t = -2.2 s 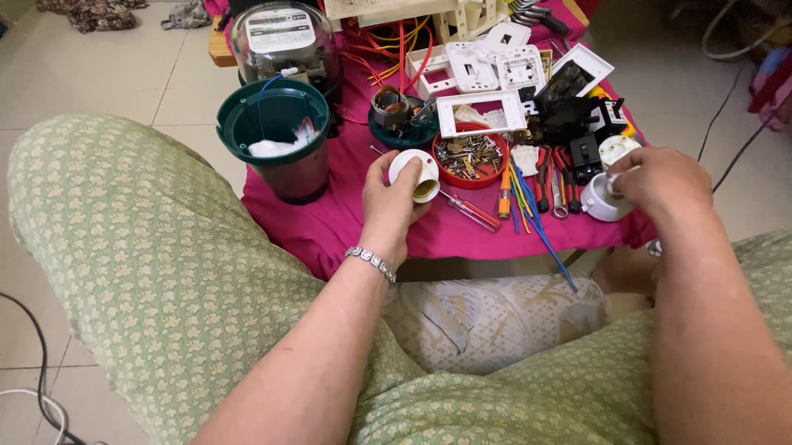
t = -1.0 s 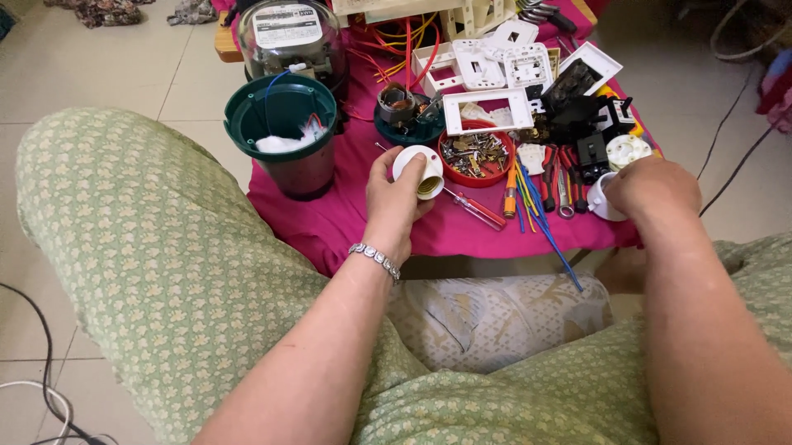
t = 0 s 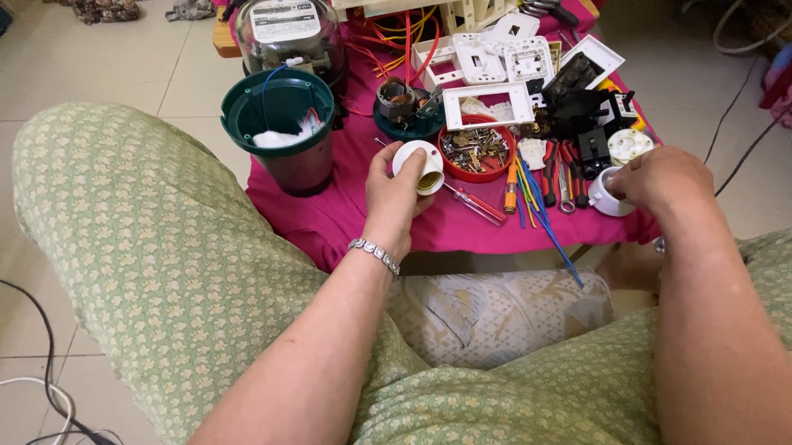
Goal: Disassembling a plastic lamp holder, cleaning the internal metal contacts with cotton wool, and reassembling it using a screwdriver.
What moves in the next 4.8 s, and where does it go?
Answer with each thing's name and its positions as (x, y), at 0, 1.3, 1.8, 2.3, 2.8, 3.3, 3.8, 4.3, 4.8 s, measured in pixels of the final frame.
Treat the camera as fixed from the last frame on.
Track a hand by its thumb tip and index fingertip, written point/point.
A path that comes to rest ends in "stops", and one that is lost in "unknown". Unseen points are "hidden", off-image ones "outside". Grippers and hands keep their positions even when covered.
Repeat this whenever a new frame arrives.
right hand: (610, 186)/(627, 189) (618, 190)/(648, 192) (616, 189)/(628, 188) (613, 187)/(621, 193) (621, 193)/(627, 186) (622, 182)/(631, 191) (621, 183)/(626, 182) (620, 182)/(630, 187) (621, 182)/(632, 187)

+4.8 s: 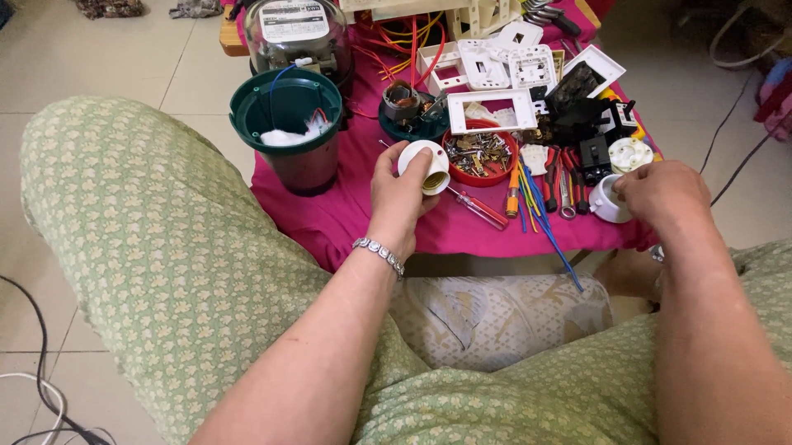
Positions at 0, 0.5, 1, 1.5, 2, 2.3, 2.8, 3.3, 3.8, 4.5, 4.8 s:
white plastic lamp holder: (426, 167) (426, 167) (427, 167) (431, 168) (448, 200) (447, 210) (438, 204) stops
small wad of cotton wool: hidden hidden hidden (607, 171) (478, 165) (467, 170) (455, 167) (455, 166) (458, 165) stops
left hand: (425, 155)/(408, 144) (425, 155)/(409, 144) (426, 155)/(410, 145) (429, 158)/(415, 144) (452, 159)/(448, 173) (462, 173)/(458, 167) (453, 171)/(446, 168) (461, 178)/(453, 172) (460, 178)/(452, 167) (456, 172)/(450, 168) (454, 168)/(450, 163)
right hand: (621, 187)/(632, 192) (618, 186)/(624, 188) (619, 191)/(626, 195) (611, 178)/(620, 176) (482, 163)/(486, 148) (468, 166)/(472, 159) (462, 173)/(464, 166) (463, 165)/(462, 164) (468, 167)/(467, 163) stops

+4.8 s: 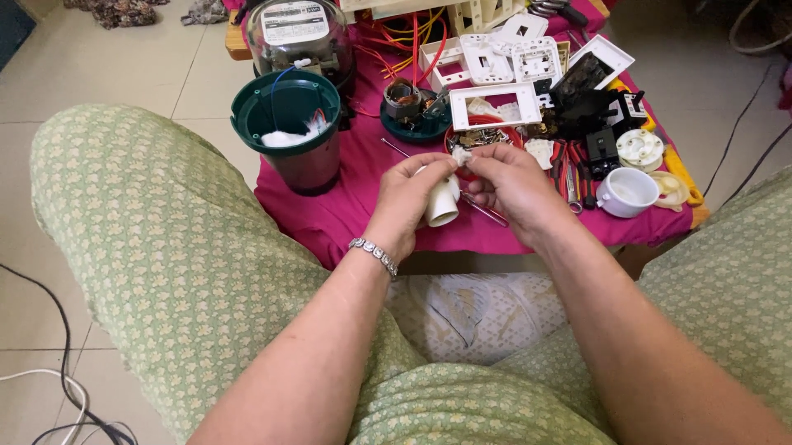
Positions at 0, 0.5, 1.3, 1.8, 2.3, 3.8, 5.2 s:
white plastic lamp holder: (441, 199) (441, 199) (433, 200) (436, 201) (432, 195) (437, 199) (458, 156)

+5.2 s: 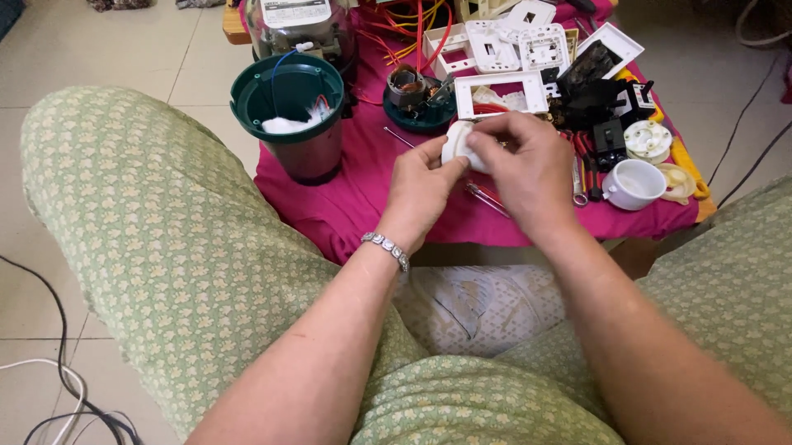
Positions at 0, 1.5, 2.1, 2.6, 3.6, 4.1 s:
white plastic lamp holder: (463, 147) (472, 149) (477, 146) (490, 143) (462, 164) (459, 170)
small wad of cotton wool: (470, 133) (467, 129) (480, 116) hidden hidden hidden
left hand: (465, 162)/(449, 138) (468, 164)/(467, 139) (469, 163)/(468, 137) (477, 162)/(479, 132) (466, 172)/(464, 149) (465, 170)/(461, 149)
right hand: (471, 145)/(474, 134) (472, 128)/(473, 122) (485, 118)/(486, 118) (505, 106)/(501, 112) (471, 142)/(473, 129) (465, 147)/(465, 135)

